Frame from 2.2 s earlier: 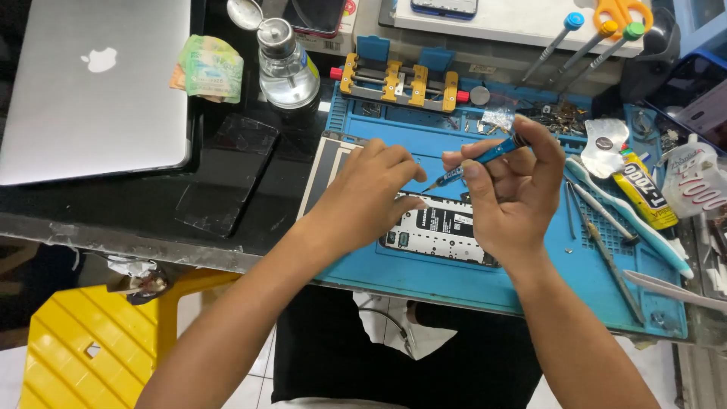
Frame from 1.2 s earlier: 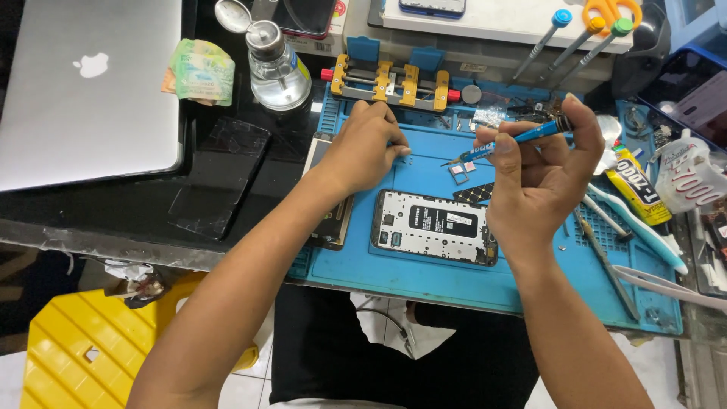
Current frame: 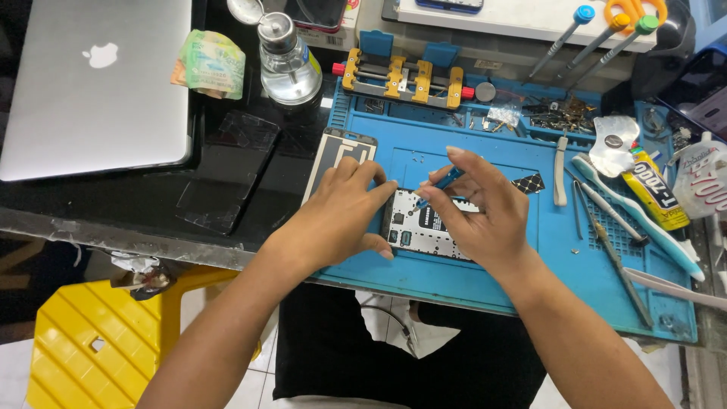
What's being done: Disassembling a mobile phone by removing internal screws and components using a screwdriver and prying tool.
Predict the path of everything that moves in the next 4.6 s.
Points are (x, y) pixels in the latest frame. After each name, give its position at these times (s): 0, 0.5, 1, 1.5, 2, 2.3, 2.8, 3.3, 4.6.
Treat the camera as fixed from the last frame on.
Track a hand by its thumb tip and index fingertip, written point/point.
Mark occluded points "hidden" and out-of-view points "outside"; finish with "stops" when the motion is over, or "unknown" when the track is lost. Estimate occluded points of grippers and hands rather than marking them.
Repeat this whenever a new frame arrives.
blue precision screwdriver: (445, 181) (436, 186) (436, 181) (434, 181) (415, 200) (419, 200) (415, 203) (425, 186) (411, 203)
right hand: (432, 190)/(457, 149) (423, 184)/(432, 160) (433, 183)/(435, 156) (435, 169)/(438, 145) (405, 180)/(447, 178) (421, 191)/(444, 181) (420, 194)/(452, 181) (408, 199)/(441, 182) (415, 200)/(415, 190)

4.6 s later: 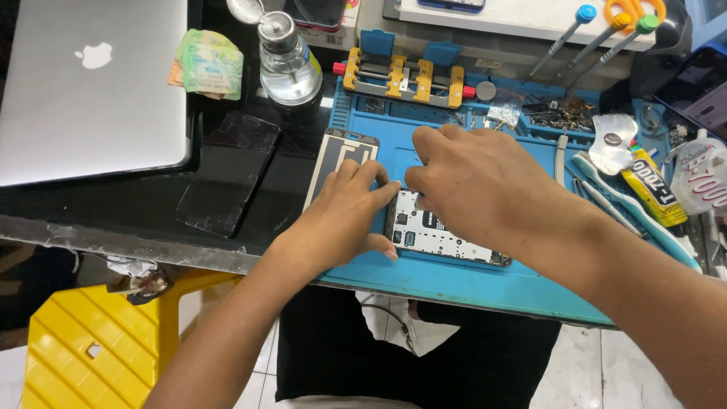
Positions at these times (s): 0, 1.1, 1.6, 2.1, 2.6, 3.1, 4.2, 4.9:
blue precision screwdriver: (418, 201) (419, 201) (424, 200) (426, 200) (430, 201) (470, 164) (524, 130) (521, 137)
left hand: (394, 258)/(394, 194) (393, 257)/(393, 194) (394, 257)/(395, 191) (395, 256)/(397, 188) (394, 255)/(398, 184) (414, 191)/(409, 182) (420, 145)/(421, 145) (418, 143)/(421, 144)
right hand: (422, 198)/(422, 189) (429, 195)/(428, 193) (442, 195)/(434, 193) (432, 203)/(431, 192) (441, 197)/(427, 194) (466, 174)/(456, 165) (514, 133)/(520, 123) (512, 140)/(517, 129)

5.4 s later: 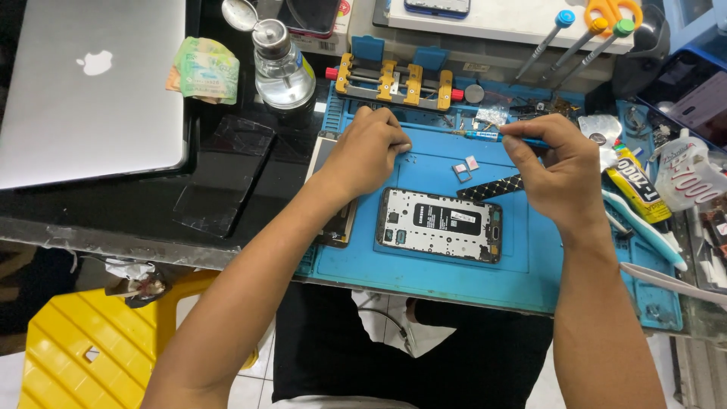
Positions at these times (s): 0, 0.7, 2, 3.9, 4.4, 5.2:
blue precision screwdriver: (509, 139) (495, 225) (461, 231) stops
left hand: (403, 146)/(408, 152) (437, 303)/(431, 256) (437, 305)/(433, 256) unknown
right hand: (507, 140)/(505, 128) (488, 239)/(489, 219) (459, 239)/(487, 241) (464, 235)/(490, 231) (468, 240)/(475, 226) (462, 230)/(492, 227)

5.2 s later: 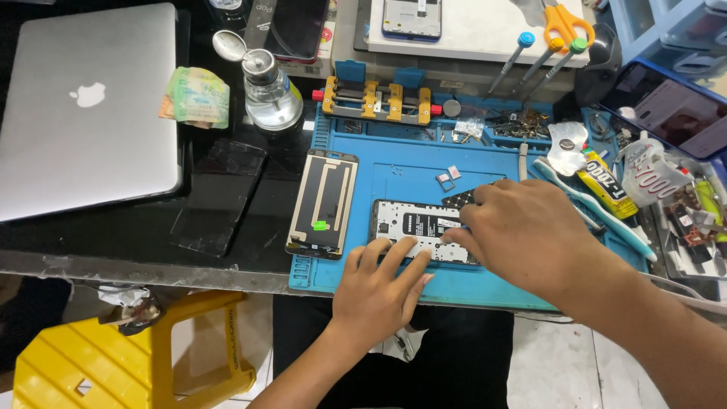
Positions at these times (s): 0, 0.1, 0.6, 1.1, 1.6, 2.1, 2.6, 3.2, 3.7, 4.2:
blue precision screwdriver: (450, 235) (450, 235) (449, 235) (448, 235) (449, 234) (450, 233) (453, 238) (452, 235) (501, 192) (500, 192)
left hand: (427, 274)/(427, 255) (427, 274)/(428, 254) (428, 275)/(430, 254) (427, 273)/(430, 253) (427, 273)/(430, 253) (427, 272)/(430, 252) (413, 258)/(423, 251) (423, 244)/(434, 238) (387, 163)/(385, 165) (395, 162)/(396, 158)
right hand: (449, 238)/(477, 233) (456, 239)/(464, 236) (449, 242)/(471, 233) (450, 245)/(463, 232) (449, 240)/(472, 232) (452, 242)/(452, 221) (457, 246)/(453, 228) (461, 243)/(461, 233) (497, 201)/(496, 186) (498, 205)/(496, 186)

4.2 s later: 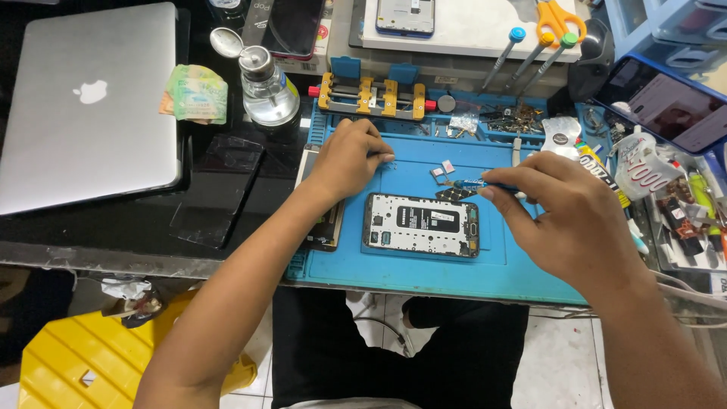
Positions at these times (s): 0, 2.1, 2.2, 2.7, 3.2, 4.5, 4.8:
blue precision screwdriver: (491, 184) (472, 236) (472, 236) (463, 238) (457, 230) (450, 229) (440, 236)
left hand: (391, 157)/(392, 153) outside (483, 392)/(467, 365) (415, 257)/(413, 249) (418, 245)/(414, 245) stops
right hand: (489, 197)/(487, 179) (466, 245)/(469, 235) (467, 245)/(468, 235) (461, 246)/(465, 236) (444, 237)/(476, 238) (439, 246)/(464, 226) (448, 239)/(447, 235)

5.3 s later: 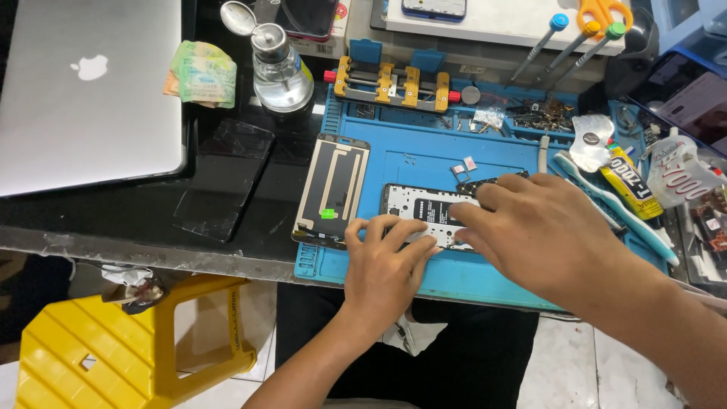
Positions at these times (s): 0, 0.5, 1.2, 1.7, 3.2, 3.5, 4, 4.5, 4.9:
right hand: (461, 237)/(466, 221) (468, 242)/(485, 229) (468, 240)/(488, 237) (471, 242)/(478, 231) (478, 250)/(471, 237) stops

